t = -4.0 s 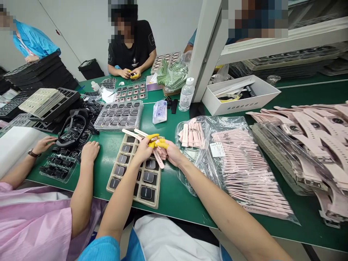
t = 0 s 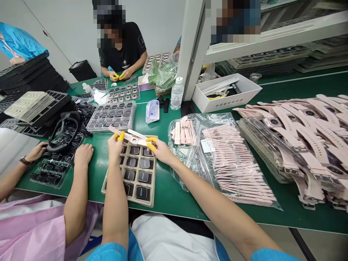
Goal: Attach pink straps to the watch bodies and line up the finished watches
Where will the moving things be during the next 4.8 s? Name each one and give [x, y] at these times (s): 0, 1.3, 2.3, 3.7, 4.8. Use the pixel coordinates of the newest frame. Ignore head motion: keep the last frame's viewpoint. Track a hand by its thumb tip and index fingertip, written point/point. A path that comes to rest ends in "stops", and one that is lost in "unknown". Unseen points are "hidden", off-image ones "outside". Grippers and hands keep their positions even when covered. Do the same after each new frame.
square smartwatch with pink strap: [134, 140] [143, 139] stops
square smartwatch with pink strap: hidden [141, 151] [150, 145] [155, 146] [156, 148]
long pink strap: [119, 133] [134, 134] stops
left hand: [123, 134]/[124, 134] [145, 149]/[148, 149] [148, 146]/[150, 143] [153, 150]/[161, 141] [158, 151]/[162, 145]
right hand: [147, 145]/[145, 142] [174, 149]/[172, 133] [155, 143]/[160, 147] [155, 146]/[159, 152] [156, 146]/[159, 146]

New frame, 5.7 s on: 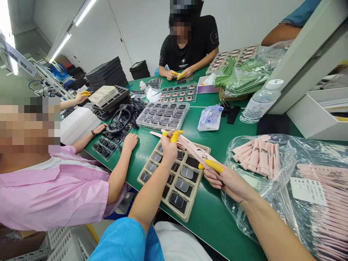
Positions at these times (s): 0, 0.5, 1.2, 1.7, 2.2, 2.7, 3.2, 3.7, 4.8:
square smartwatch with pink strap: [192, 148] [208, 154] [209, 153] [208, 154] [208, 154] [207, 156] [206, 153] [201, 149] hidden
long pink strap: [214, 176] [209, 174] [207, 171] [208, 171] [209, 172] [207, 173] [206, 174] [175, 135] hidden
left hand: [178, 131]/[173, 132] [203, 158]/[217, 152] [153, 156]/[159, 148] [204, 155]/[219, 150] [206, 157]/[219, 150] [206, 160]/[215, 154] [208, 156]/[214, 149] [193, 141]/[189, 132] unknown
right hand: [201, 161]/[203, 168] [208, 156]/[210, 162] [208, 156]/[209, 160] [210, 155]/[212, 159] [213, 155]/[215, 160] [208, 157]/[213, 162] [210, 154]/[212, 160] [206, 161]/[208, 166] [236, 153]/[239, 148]

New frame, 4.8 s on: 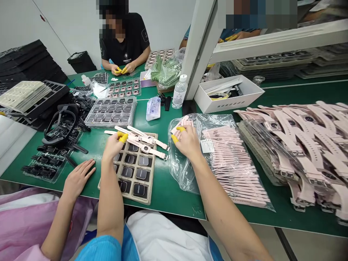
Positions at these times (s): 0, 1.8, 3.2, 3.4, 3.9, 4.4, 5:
square smartwatch with pink strap: hidden hidden [156, 141] [156, 141] [153, 137] [145, 137] [144, 137]
long pink strap: hidden [176, 136] [171, 153] [171, 154] [174, 153] [170, 154] [166, 154]
right hand: [173, 136]/[174, 131] [172, 130]/[173, 135] [161, 140]/[164, 143] [160, 141]/[164, 143] [161, 136]/[163, 143] [156, 141]/[156, 148] [161, 140]/[165, 141]

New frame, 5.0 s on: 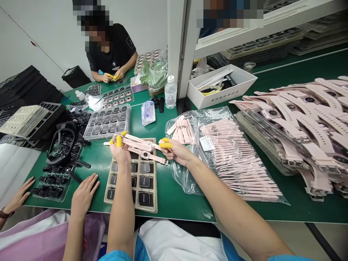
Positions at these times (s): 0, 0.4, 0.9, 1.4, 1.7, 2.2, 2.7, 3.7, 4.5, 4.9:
square smartwatch with pink strap: [143, 144] [153, 145] [153, 145] [154, 145] [154, 146] [156, 146] [156, 147] stops
right hand: [158, 146]/[163, 146] [154, 149]/[157, 150] [155, 148]/[158, 150] [156, 147]/[159, 149] [156, 147]/[159, 150] [159, 148]/[161, 149] stops

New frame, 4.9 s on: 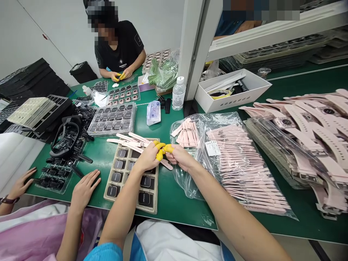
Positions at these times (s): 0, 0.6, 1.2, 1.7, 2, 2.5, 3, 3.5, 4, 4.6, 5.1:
square smartwatch with pink strap: hidden hidden [148, 155] [136, 157] [138, 156] [137, 156] [149, 159] stops
square smartwatch with pink strap: [161, 149] [160, 146] [154, 146] [151, 148] [151, 148] [151, 148] [151, 148] [151, 148] [151, 148] hidden hidden
square smartwatch body: hidden hidden hidden hidden hidden hidden hidden hidden [132, 140] [152, 141] [153, 141]
long pink strap: [166, 163] [166, 163] [137, 137] [136, 138] [136, 138] [136, 138] [136, 138] [136, 138] hidden hidden hidden
left hand: [88, 179]/[94, 172] [88, 180]/[93, 170] [105, 168]/[111, 163] [122, 157]/[127, 155] [125, 151]/[129, 151] [124, 149]/[125, 150] [122, 151]/[121, 151] [122, 157]/[123, 154] [134, 141]/[134, 137] [153, 142]/[154, 138] [154, 142]/[155, 138]
right hand: [163, 151]/[166, 152] [160, 145]/[165, 149] [161, 147]/[166, 154] [151, 164]/[150, 164] [151, 165]/[151, 162] [152, 165]/[151, 162] [166, 146]/[164, 141] [172, 145]/[172, 140] [171, 143]/[176, 134] [177, 140]/[187, 130] [188, 140]/[193, 133]

